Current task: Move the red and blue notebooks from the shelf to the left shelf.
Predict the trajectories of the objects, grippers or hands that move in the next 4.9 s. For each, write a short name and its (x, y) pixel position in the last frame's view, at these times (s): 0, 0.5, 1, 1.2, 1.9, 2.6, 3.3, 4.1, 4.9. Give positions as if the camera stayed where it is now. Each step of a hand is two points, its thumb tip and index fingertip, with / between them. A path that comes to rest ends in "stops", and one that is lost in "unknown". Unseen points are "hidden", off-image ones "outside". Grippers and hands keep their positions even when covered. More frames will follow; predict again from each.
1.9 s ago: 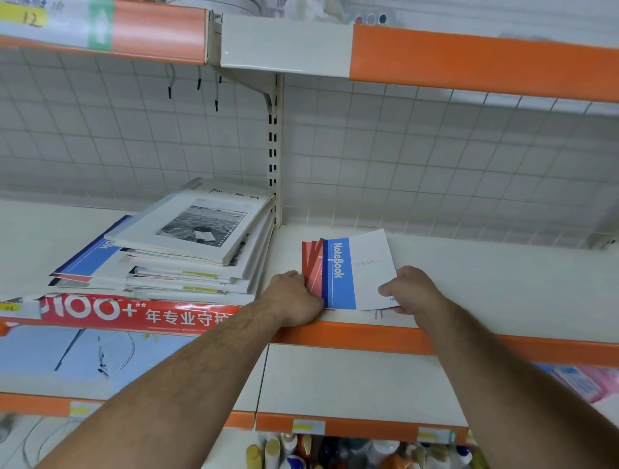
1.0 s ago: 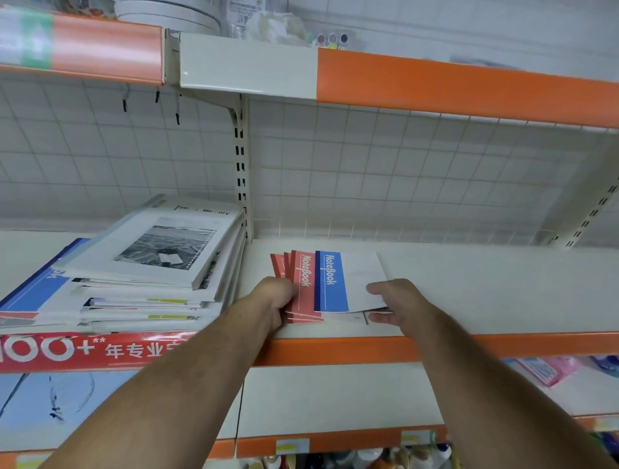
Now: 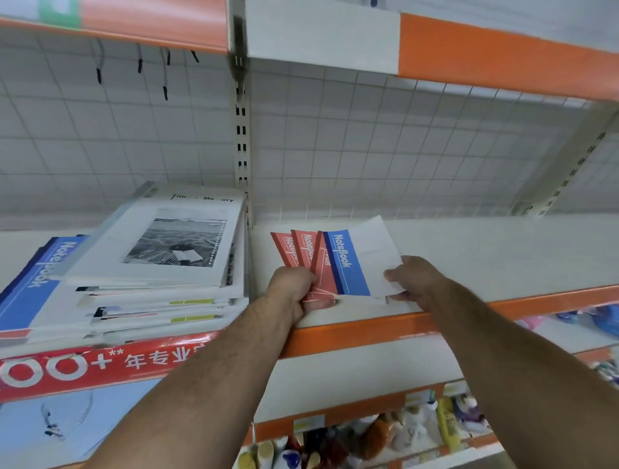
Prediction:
bunch of red and white notebooks: (309, 259) (317, 260) (344, 267) (343, 307) hidden hidden hidden hidden hidden
blue and white notebook: (363, 259) (378, 277) (412, 266) (407, 279) outside hidden hidden hidden hidden
left hand: (316, 279)/(316, 274) (316, 279)/(320, 273) (344, 300)/(347, 280) (345, 347)/(343, 328) unknown
right hand: (385, 274)/(386, 269) (407, 292)/(402, 293) (454, 298)/(452, 299) (456, 314)/(455, 313) outside unknown

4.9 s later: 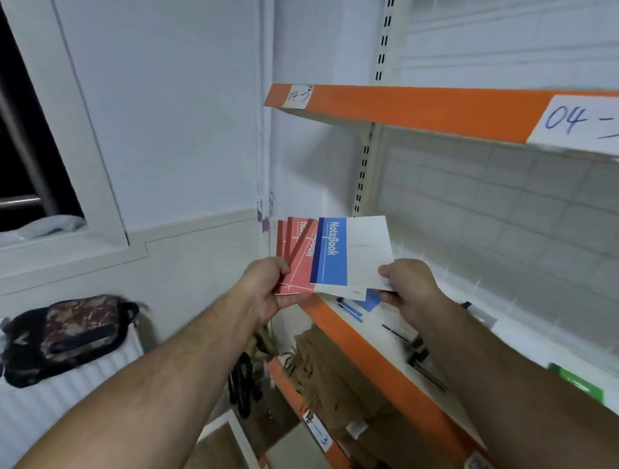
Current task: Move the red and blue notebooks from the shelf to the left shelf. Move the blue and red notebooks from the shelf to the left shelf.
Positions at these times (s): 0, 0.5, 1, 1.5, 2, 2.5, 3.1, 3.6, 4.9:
bunch of red and white notebooks: (299, 251) (325, 227) (338, 229) (342, 234) (345, 240) (330, 231) (331, 239) (328, 241) hidden
blue and white notebook: (352, 253) (372, 240) (414, 290) (399, 296) (359, 299) (359, 299) (359, 299) (359, 299) hidden
left hand: (288, 276)/(298, 269) (316, 237)/(321, 235) (318, 229)/(321, 227) (320, 231)/(326, 231) (320, 238)/(326, 237) (312, 227)/(313, 235) (326, 237)/(337, 218) (407, 307)/(441, 296) unknown
right hand: (381, 273)/(382, 271) (385, 260)/(383, 258) (422, 314)/(420, 310) (406, 311)/(411, 314) (374, 249)/(374, 266) (342, 248)/(350, 253) (340, 250)/(351, 253) (410, 331)/(467, 339) unknown

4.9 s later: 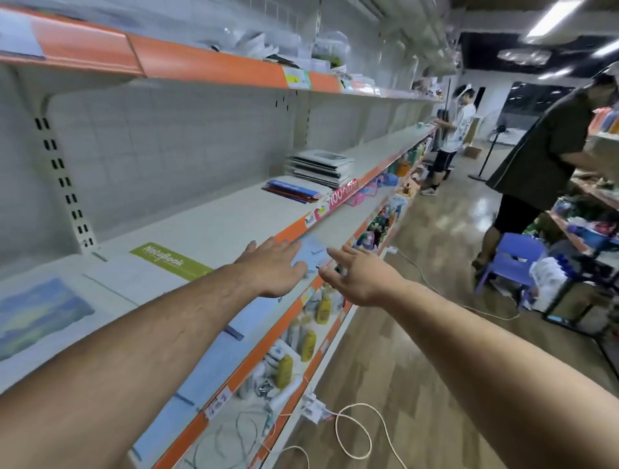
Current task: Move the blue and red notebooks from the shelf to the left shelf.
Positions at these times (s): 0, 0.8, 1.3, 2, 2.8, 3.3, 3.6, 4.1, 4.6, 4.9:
bunch of blue and white notebooks: (298, 187) (298, 187) (298, 187) (290, 189) (288, 194) (285, 195) (280, 197) (267, 199) stops
bunch of red and white notebooks: hidden hidden (320, 196) (310, 200) (298, 204) (293, 172) (303, 175) (304, 186) (307, 182) (308, 183)
left hand: (301, 259)/(298, 237) (349, 200)/(336, 191) (312, 191)/(306, 197) (294, 197)/(289, 198) (293, 194)/(285, 198) (289, 197)/(281, 200) (280, 195)/(274, 197) stops
right hand: (318, 268)/(329, 246) (362, 200)/(358, 191) (336, 187)/(333, 185) (312, 191)/(305, 189) (320, 188)/(317, 193) (316, 196)/(306, 189) (316, 196)/(309, 190) (317, 193)/(313, 191) (322, 200)/(307, 186) (317, 187)/(323, 189)

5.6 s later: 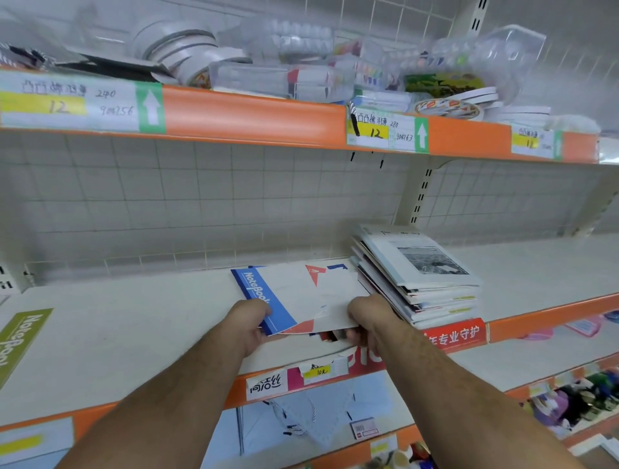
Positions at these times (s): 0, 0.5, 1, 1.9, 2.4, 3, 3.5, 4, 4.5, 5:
bunch of blue and white notebooks: (280, 297) (273, 301) (193, 334) hidden hidden hidden outside outside outside hidden
bunch of red and white notebooks: (337, 293) (320, 286) (254, 277) outside outside outside outside outside outside outside
left hand: (274, 313)/(267, 307) (254, 326)/(249, 312) (157, 356)/(149, 358) unknown
right hand: (356, 316)/(347, 315) (353, 308)/(345, 301) (278, 319)/(263, 305) outside outside outside outside outside outside outside

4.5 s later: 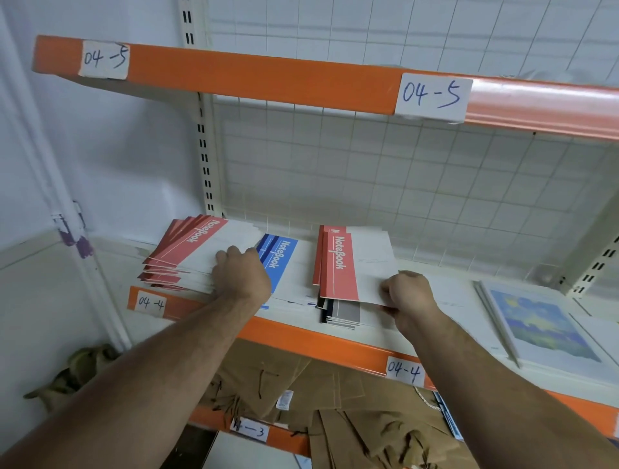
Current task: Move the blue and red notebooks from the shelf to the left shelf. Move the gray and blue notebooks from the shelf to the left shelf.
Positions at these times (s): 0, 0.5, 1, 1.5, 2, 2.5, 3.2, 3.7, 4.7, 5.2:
bunch of red and white notebooks: (356, 265) (300, 253) (215, 238) (212, 245) (223, 247) stops
left hand: (266, 272)/(249, 258) (262, 252)/(262, 260) (178, 225)/(175, 236) (182, 233)/(170, 222) (300, 276)/(311, 246) (534, 404)/(530, 353) outside outside outside outside
right hand: (388, 292)/(380, 280) (328, 278)/(322, 268) (236, 253)/(233, 252) (222, 254)/(229, 259) (305, 287)/(328, 285) (541, 423)/(581, 401) outside outside outside outside

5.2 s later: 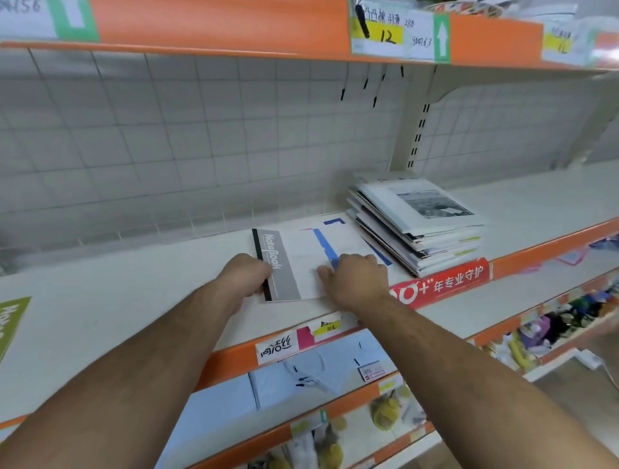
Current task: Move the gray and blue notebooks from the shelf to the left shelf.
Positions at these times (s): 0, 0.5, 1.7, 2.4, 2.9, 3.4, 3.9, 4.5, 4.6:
gray and white notebook: (295, 263) (277, 264) (273, 264) (215, 266) (140, 282) outside outside outside outside
blue and white notebook: (343, 244) (335, 256) (335, 252) (264, 253) (208, 270) (83, 347) outside outside outside
left hand: (262, 277)/(266, 278) (246, 274)/(248, 268) (236, 274)/(244, 271) (179, 280)/(187, 276) (98, 305)/(108, 297) outside outside outside outside
right hand: (325, 261)/(341, 268) (345, 270)/(369, 263) (368, 254)/(366, 258) (301, 280)/(294, 276) (245, 293)/(238, 292) (143, 370)/(125, 376) outside outside outside

